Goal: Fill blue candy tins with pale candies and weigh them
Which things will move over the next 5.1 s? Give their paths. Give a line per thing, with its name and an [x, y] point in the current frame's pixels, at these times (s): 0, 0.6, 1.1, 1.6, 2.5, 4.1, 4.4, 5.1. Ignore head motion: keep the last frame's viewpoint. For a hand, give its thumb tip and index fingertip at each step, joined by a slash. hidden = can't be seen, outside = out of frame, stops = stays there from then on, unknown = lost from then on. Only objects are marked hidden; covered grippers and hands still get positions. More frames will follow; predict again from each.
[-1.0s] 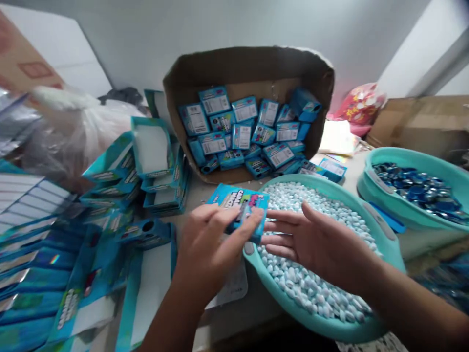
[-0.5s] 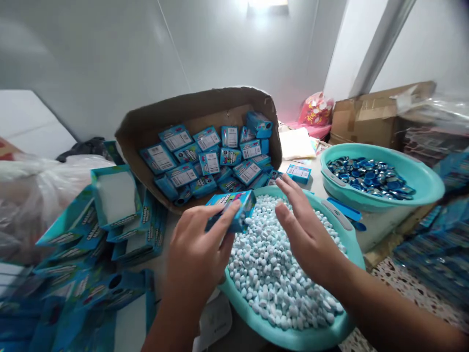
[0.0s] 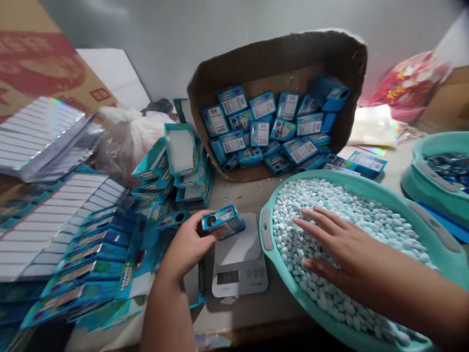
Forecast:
blue candy tin: [222, 223] [220, 221] [220, 221] [223, 221] [233, 213] [225, 226] stops
left hand: [227, 229]/[219, 213] [168, 219]/[171, 213] [164, 219]/[166, 216] [225, 231]/[217, 214] [235, 223]/[224, 205] [157, 226]/[166, 219] [161, 224]/[169, 218] [162, 222]/[179, 214]
right hand: [303, 258]/[292, 222] [311, 241]/[304, 243] unknown

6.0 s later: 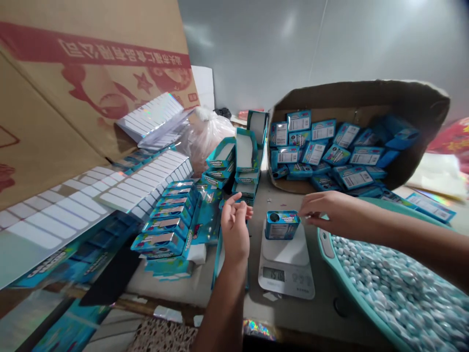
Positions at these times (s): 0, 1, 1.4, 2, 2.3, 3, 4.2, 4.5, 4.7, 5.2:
left hand: [243, 201]/[241, 195] [246, 201]/[244, 199] [254, 203]/[252, 199] [248, 200]/[245, 198] [251, 201]/[250, 199] [250, 201]/[250, 200] [248, 202]/[247, 199] [264, 209]/[264, 206] [262, 209]/[263, 208] [257, 205]/[257, 203]

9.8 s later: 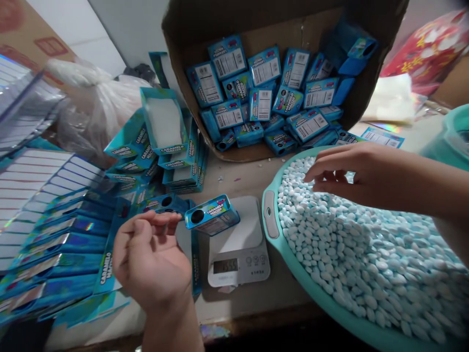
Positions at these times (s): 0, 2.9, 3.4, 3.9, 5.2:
blue candy tin: [212, 216] [174, 211] [170, 221] [159, 205] [159, 205]
left hand: [149, 223]/[151, 218] [192, 219]/[168, 189] [184, 231]/[165, 194] [180, 189]/[176, 158] [332, 117]/[326, 102]

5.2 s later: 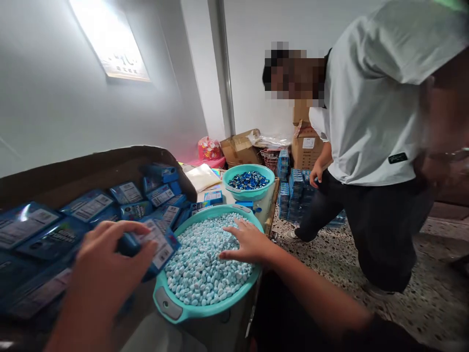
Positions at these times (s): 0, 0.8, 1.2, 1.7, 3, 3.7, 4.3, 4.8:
blue candy tin: [150, 244] [188, 225] [185, 230] [184, 231] [189, 229] [184, 230] [208, 220] [215, 212]
handful of pale candies: hidden hidden hidden hidden hidden hidden [223, 204] [221, 189]
left hand: [150, 237]/[144, 232] [200, 225]/[190, 224] [198, 229]/[187, 229] [195, 231]/[184, 229] [195, 238]/[180, 229] [191, 235]/[173, 228] [217, 223]/[208, 216] [221, 220]/[214, 201]
right hand: [218, 262]/[224, 228] [219, 267]/[203, 235] [215, 249]/[211, 247] [210, 238]/[205, 235] [203, 231]/[204, 243] unknown

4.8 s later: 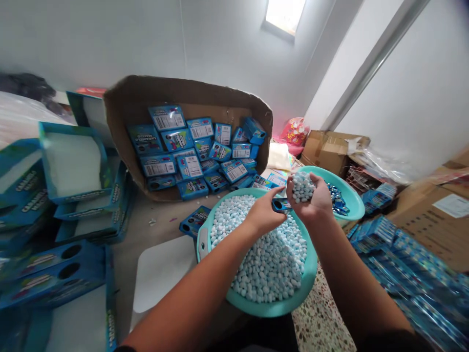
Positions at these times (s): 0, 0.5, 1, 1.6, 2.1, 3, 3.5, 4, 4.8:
handful of pale candies: [302, 187] [290, 189] [292, 190] [295, 191] [293, 195] [292, 196] [292, 195] [293, 194] [298, 192]
left hand: [281, 216]/[286, 192] [288, 215]/[287, 209] [285, 215]/[290, 203] [284, 214]/[286, 199] [284, 216]/[287, 202] [284, 216]/[285, 203] [283, 215]/[285, 201] [282, 215]/[287, 204] [285, 212]/[280, 201]
right hand: [307, 175]/[298, 171] [297, 176]/[290, 172] unknown

